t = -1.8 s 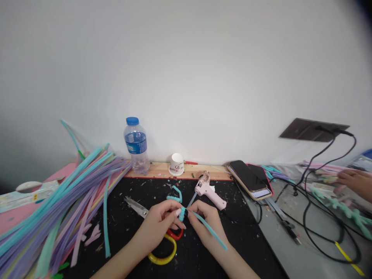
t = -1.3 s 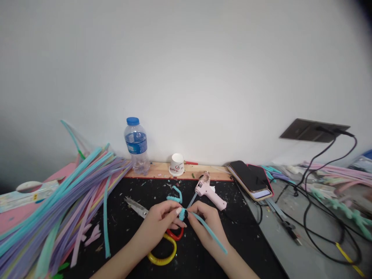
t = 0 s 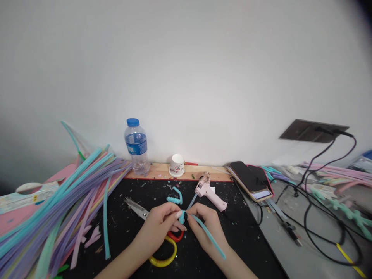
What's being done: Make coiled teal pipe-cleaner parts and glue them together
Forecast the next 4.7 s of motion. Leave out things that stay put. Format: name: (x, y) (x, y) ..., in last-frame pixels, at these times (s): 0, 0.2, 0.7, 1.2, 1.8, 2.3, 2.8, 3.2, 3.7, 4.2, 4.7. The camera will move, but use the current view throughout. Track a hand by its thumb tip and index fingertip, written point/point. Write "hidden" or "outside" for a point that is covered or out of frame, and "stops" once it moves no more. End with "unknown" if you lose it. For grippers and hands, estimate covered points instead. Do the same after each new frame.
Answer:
red and yellow scissors: (160, 234) (160, 234) (160, 234) (160, 234) (158, 229) (166, 232) (177, 223) (188, 217) (189, 215) (188, 220) (187, 221)
teal pipe-cleaner coil: (182, 217) (182, 217) (182, 216) (182, 217) (164, 192) (158, 187) (140, 176) (153, 183) (160, 187) (165, 196) (166, 198)
long teal pipe-cleaner strand: (210, 236) (210, 235) (210, 227) (211, 224) (173, 180) (167, 177) (144, 163) (157, 173) (152, 171) (151, 200) (163, 195)
left hand: (183, 212)/(184, 217) (183, 212)/(184, 218) (182, 211)/(182, 213) (182, 212)/(182, 216) (163, 189)/(163, 190) (157, 184)/(156, 184) (140, 176)/(138, 175) (151, 181)/(149, 180) (158, 186)/(156, 185) (163, 193)/(162, 190) (166, 194)/(162, 193)
right hand: (189, 215)/(186, 221) (189, 215)/(186, 222) (189, 213)/(186, 218) (190, 213)/(186, 219) (168, 253)/(164, 228) (184, 249)/(177, 228) (190, 243)/(182, 222) (192, 244)/(187, 231) (188, 227)/(191, 216) (187, 227)/(192, 222) (186, 229)/(192, 227)

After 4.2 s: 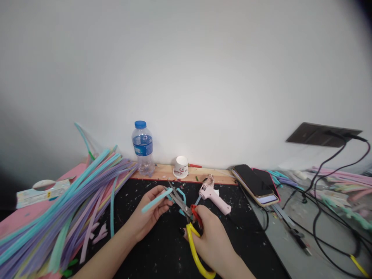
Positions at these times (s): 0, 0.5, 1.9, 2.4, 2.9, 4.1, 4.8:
red and yellow scissors: (192, 222) (191, 223) (191, 224) (193, 221) (178, 232) (177, 240) (177, 240)
teal pipe-cleaner coil: (170, 197) (171, 200) (172, 199) (167, 194) (156, 181) (188, 212) (186, 214)
long teal pipe-cleaner strand: (156, 201) (167, 196) (167, 176) (179, 181) stops
left hand: (168, 194)/(167, 191) (170, 195)/(167, 194) (170, 194)/(167, 198) (166, 190)/(164, 187) (156, 182)/(153, 178) (184, 209)/(188, 214) (182, 213)/(178, 226)
right hand: (191, 229)/(196, 225) (190, 231)/(196, 229) (188, 231)/(199, 235) (190, 223)/(200, 230) (184, 241)/(184, 229) (196, 216)/(190, 217) (194, 216)/(186, 218)

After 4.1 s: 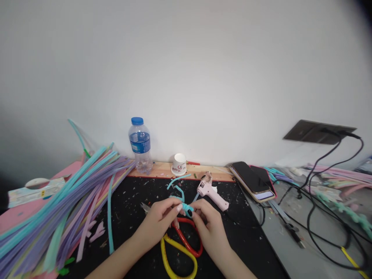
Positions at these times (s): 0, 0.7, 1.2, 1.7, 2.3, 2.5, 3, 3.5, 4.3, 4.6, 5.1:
teal pipe-cleaner coil: (187, 209) (185, 211) (184, 212) (183, 213) (184, 211) (184, 211) (185, 210) (200, 196) (185, 205) (183, 209) (181, 209)
left hand: (182, 206)/(186, 211) (180, 210)/(176, 222) (179, 210)/(173, 223) (180, 212)/(172, 224) (180, 210)/(174, 223) (179, 207)/(176, 222) (176, 203)/(175, 217) (174, 206)/(183, 199) (167, 199)/(176, 191) (176, 208)/(183, 203) (176, 208)/(179, 208)
right hand: (194, 213)/(188, 214) (192, 213)/(184, 215) (191, 214)/(184, 217) (190, 215)/(183, 218) (191, 214)/(184, 215) (191, 213)/(186, 216) (193, 211)/(189, 214) (202, 199)/(200, 204) (194, 209)/(186, 208) (192, 212)/(185, 215) (193, 213)/(185, 212)

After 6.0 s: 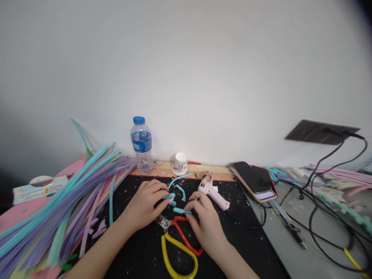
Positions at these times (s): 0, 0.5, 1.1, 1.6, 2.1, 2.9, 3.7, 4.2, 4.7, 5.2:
long teal pipe-cleaner strand: (178, 177) (178, 177) (178, 177) (176, 179) (171, 179) (201, 236) (198, 236) (188, 212) (195, 214) (193, 206)
short folded teal pipe-cleaner piece: (181, 211) (182, 206) (199, 204) (200, 204) (200, 204) (185, 208) (181, 194) (172, 196) (179, 201) (181, 217)
left hand: (169, 199)/(171, 198) (155, 184)/(158, 179) (165, 192)/(171, 186) (163, 191)/(169, 186) (153, 181)/(154, 180) (181, 210)/(179, 208) (178, 201)/(175, 201) (175, 198)/(173, 194) (181, 203)/(179, 212) (186, 210)/(185, 221)
right hand: (192, 214)/(186, 212) (194, 211)/(189, 210) (200, 206)/(195, 204) stops

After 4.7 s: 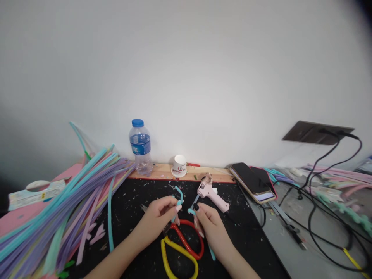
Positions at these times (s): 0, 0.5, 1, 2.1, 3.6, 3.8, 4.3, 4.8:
pink hot glue gun: (210, 193) (210, 193) (210, 193) (210, 193) (207, 204) (205, 205) (201, 209) (201, 209)
long teal pipe-cleaner strand: (195, 217) (193, 209) (191, 215) (184, 212) (185, 215) stops
short folded teal pipe-cleaner piece: (179, 204) (181, 220) (182, 222) (176, 208) (175, 196) stops
left hand: (180, 206)/(179, 215) (186, 213)/(185, 224) (187, 215)/(187, 221) (180, 203)/(183, 211) (174, 200)/(177, 201) stops
right hand: (194, 205)/(198, 224) (198, 205)/(196, 219) (193, 213)/(193, 224) (193, 213)/(188, 216) (202, 212)/(201, 208) (201, 214)/(201, 216) (199, 214)/(202, 219) (199, 214)/(199, 217)

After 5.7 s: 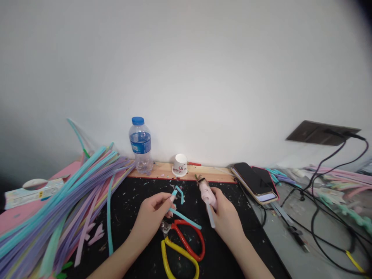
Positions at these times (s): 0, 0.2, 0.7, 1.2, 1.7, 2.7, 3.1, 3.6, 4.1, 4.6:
long teal pipe-cleaner strand: (186, 219) (186, 219) (192, 243) (188, 213) (192, 210) (192, 211) (192, 211) (191, 211) (191, 212) (189, 216)
short folded teal pipe-cleaner piece: (174, 195) (174, 194) (180, 200) (176, 195) (184, 207) (185, 210) (185, 209) (185, 209) (186, 209) (182, 215)
left hand: (175, 198)/(177, 203) (175, 196)/(177, 200) (180, 202)/(182, 210) (177, 198)/(178, 204) (184, 211)/(187, 214) (185, 212)/(188, 218) (185, 212)/(187, 217) (185, 211)/(185, 214) (186, 210)/(184, 213) (184, 208)/(184, 217)
right hand: (211, 202)/(208, 193) (215, 203)/(214, 190) (191, 231)/(186, 222) (193, 217)/(186, 224) (196, 216)/(196, 232) (195, 214)/(195, 230) (195, 214)/(190, 224) (194, 214)/(188, 223) (194, 213)/(190, 226) (193, 216)/(190, 229)

